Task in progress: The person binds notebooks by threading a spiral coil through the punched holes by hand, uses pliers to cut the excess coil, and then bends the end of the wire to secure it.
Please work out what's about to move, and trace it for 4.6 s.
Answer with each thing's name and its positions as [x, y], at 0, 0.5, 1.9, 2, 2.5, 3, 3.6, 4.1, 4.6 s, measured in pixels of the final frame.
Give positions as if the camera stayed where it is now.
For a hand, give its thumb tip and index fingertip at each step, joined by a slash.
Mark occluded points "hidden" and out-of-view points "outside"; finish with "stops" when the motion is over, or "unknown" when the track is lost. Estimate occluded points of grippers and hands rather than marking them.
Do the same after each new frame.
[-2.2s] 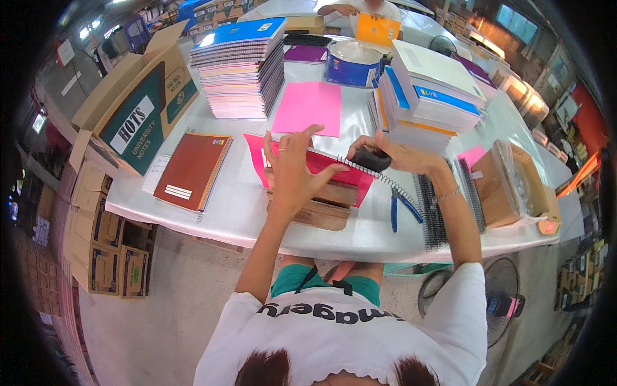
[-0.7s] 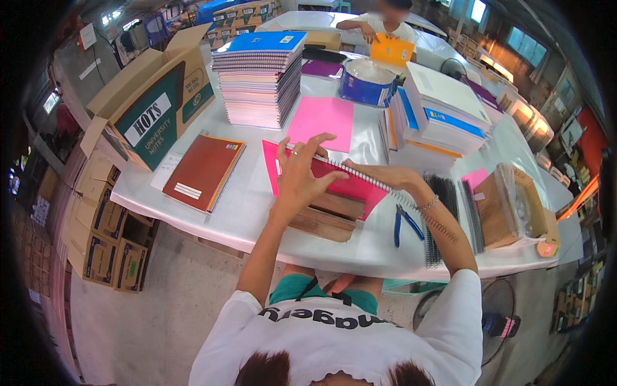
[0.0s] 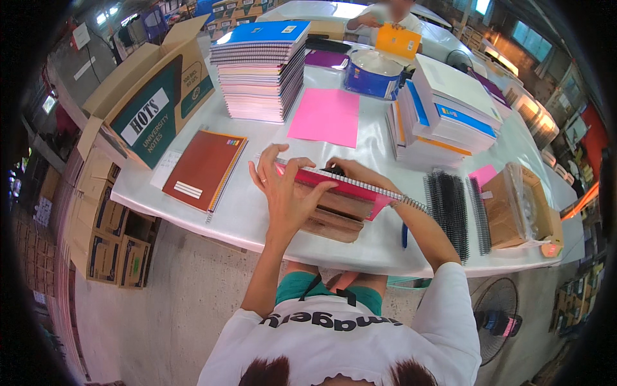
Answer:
black rubber pad: [335, 171] [362, 150] [341, 161] [351, 138] [339, 153] [338, 153] [334, 159] [322, 146] [319, 148]
black spiral coil: [376, 190] [391, 188] [373, 180] [377, 174] [363, 179] [361, 183] [353, 177] [362, 171] [358, 170]
left hand: [332, 185]/[310, 168] [332, 176]/[311, 161] [316, 168]/[294, 147] [318, 164]/[295, 144] [307, 155]/[296, 141] [302, 160]/[289, 147] [300, 157]/[276, 129] [294, 157]/[282, 133] [289, 155]/[281, 141]
right hand: [334, 181]/[330, 169] [360, 142]/[350, 126] [356, 164]/[357, 167] [362, 149]/[362, 155] [370, 167]/[352, 162] [380, 127]/[342, 125] [331, 155]/[322, 151] [325, 155]/[314, 142] [331, 147]/[316, 163]

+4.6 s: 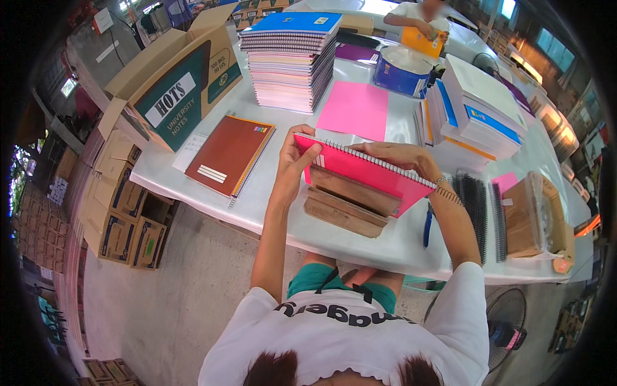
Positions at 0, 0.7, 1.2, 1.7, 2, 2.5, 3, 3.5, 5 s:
pink notebook: [359, 174] [356, 173] [363, 169] [361, 168] [365, 170] [361, 170] [367, 183] [366, 183] [239, 145]
black rubber pad: [354, 139] [352, 140] [359, 140] [354, 117] [363, 100] [349, 135] [411, 167] stops
blue-handled pliers: [428, 222] [428, 222] [428, 222] [428, 222] [428, 222] [428, 222] [427, 220] [360, 215] [428, 215]
black spiral coil: [386, 165] [385, 170] [388, 157] [384, 160] [385, 158] [379, 156] [371, 171] [371, 171] [246, 122]
left hand: [319, 145]/[312, 130] [318, 146]/[311, 127] [322, 141]/[313, 116] [320, 140]/[310, 114] [325, 140]/[314, 111] [320, 141]/[314, 118] [327, 174]/[324, 161] [330, 178]/[328, 163] [172, 91]/[181, 78]
right hand: [362, 140]/[344, 155] [345, 133]/[335, 137] [350, 130]/[352, 137] [344, 107]/[338, 121] [355, 98]/[348, 109] [342, 125]/[340, 136] [428, 223]/[446, 205] [363, 239]/[384, 206] [429, 225]/[437, 213]

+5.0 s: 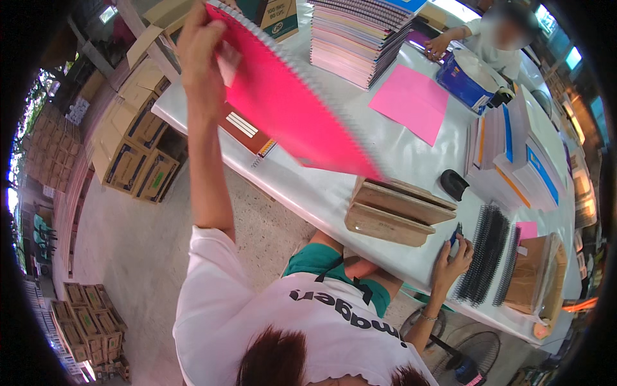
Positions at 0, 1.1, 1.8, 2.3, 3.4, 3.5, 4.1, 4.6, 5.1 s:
pink notebook: [284, 104] [266, 105] stops
wooden slotted stand: [395, 211] [395, 211] [419, 217] [397, 205] [389, 204] [389, 204] [412, 217] stops
bundle of white punched pages: [542, 130] [542, 130] [538, 131] [538, 131] [541, 131] [551, 129] [512, 174] [489, 196] [448, 185]
black spiral coil: [304, 82] [293, 122] stops
left hand: [217, 22]/[232, 10] [307, 94]/[304, 79] [357, 199]/[356, 170] [352, 184]/[352, 171] [355, 185]/[355, 176] [355, 182]/[355, 173] [451, 162]/[453, 123] [470, 176]/[473, 156] [409, 163]/[407, 148]
right hand: [448, 244]/[459, 236] [576, 186]/[577, 185] [553, 163]/[556, 176] [554, 164]/[563, 176] [560, 161]/[562, 170] [573, 166]/[573, 171] [504, 226]/[516, 220] [484, 223]/[499, 213] [462, 223]/[477, 212]

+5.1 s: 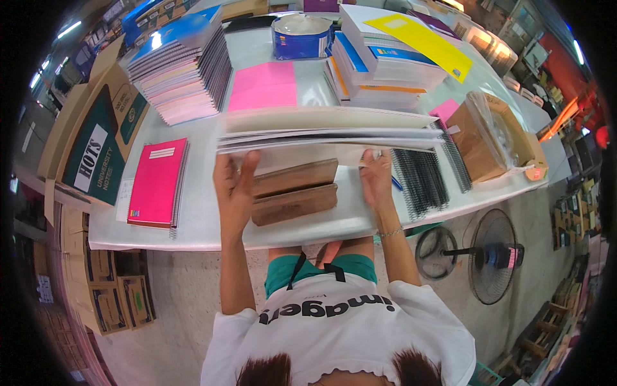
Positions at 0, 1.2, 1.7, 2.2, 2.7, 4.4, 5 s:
bundle of white punched pages: [323, 137] [262, 158] [260, 159] [255, 161] [281, 151] stops
small brown cardboard box: [492, 138] [492, 138] [495, 136] [476, 138] stops
clear plastic bag of coils: [497, 130] [497, 130] [497, 128] [482, 129] [482, 129] [457, 141] [469, 139]
left hand: [253, 152]/[249, 142] [199, 181]/[197, 162] [205, 190]/[204, 178] [196, 192]/[197, 182] [196, 199]/[187, 187] [300, 238]/[298, 226] [302, 236]/[304, 228]
right hand: [365, 156]/[373, 136] [440, 151]/[447, 144] [488, 146]/[494, 139] [424, 156]/[430, 144] [433, 147]/[433, 135] [480, 150]/[479, 141] [513, 124]/[517, 124]

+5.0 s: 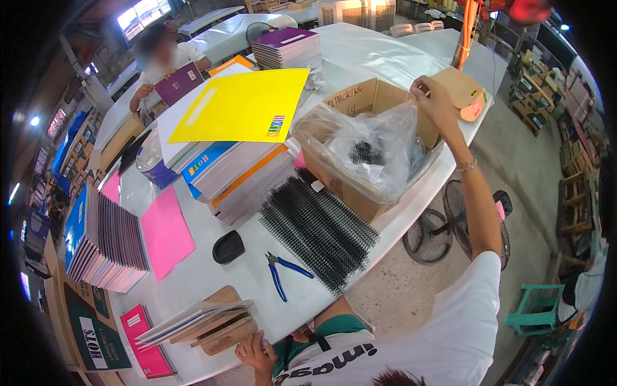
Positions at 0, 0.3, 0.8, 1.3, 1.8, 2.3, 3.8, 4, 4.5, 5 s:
clear plastic bag of coils: [366, 150] [358, 151] [373, 148] [365, 136] [374, 140] [367, 142] [365, 147] [363, 145] [366, 145] [345, 160]
left hand: [264, 342]/[261, 335] [298, 335]/[304, 333] [369, 135]/[381, 132] [362, 110]/[371, 83] [345, 99]/[343, 88] [349, 176]/[355, 165] [325, 120]/[328, 108] [320, 124]/[323, 108] [323, 113]/[325, 105] [362, 291]/[373, 283]
right hand: [407, 92]/[413, 88] [391, 145]/[388, 132] [417, 111]/[414, 109] [397, 141]/[397, 127] [395, 166]/[393, 159] [394, 178]/[389, 173] [405, 148]/[406, 140] [405, 133]/[407, 130] [377, 144]/[376, 138] [343, 180]/[334, 166]

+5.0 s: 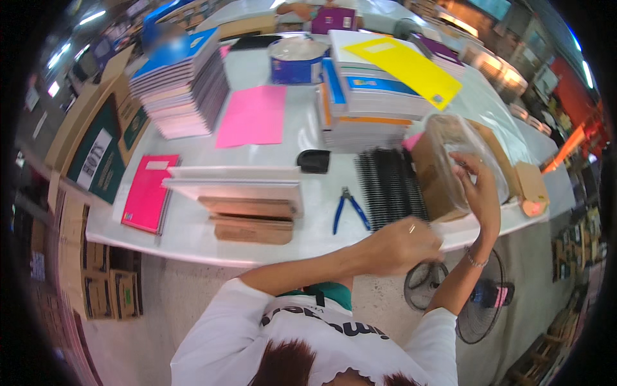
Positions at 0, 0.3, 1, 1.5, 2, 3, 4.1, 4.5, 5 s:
bundle of white punched pages: [237, 185] [237, 185] [237, 185] [232, 185] [230, 183] [227, 184] [241, 213] [228, 187] [227, 183]
black spiral coil: hidden hidden hidden hidden [414, 165] [373, 149] [323, 231] [328, 193] [321, 176]
left hand: [421, 255]/[437, 251] [264, 249]/[272, 241] [322, 184]/[299, 163] [314, 177]/[304, 169] [317, 180]/[306, 158] [316, 184]/[289, 158] [303, 234]/[297, 230] [313, 200]/[295, 182] [309, 181]/[299, 161]
right hand: [455, 170]/[454, 158] [342, 191]/[340, 180] [417, 174]/[419, 166] [402, 177]/[409, 169] [406, 172]/[410, 163] [377, 159]/[372, 147] [318, 236]/[308, 233] [321, 200]/[319, 191] [319, 176]/[321, 173]

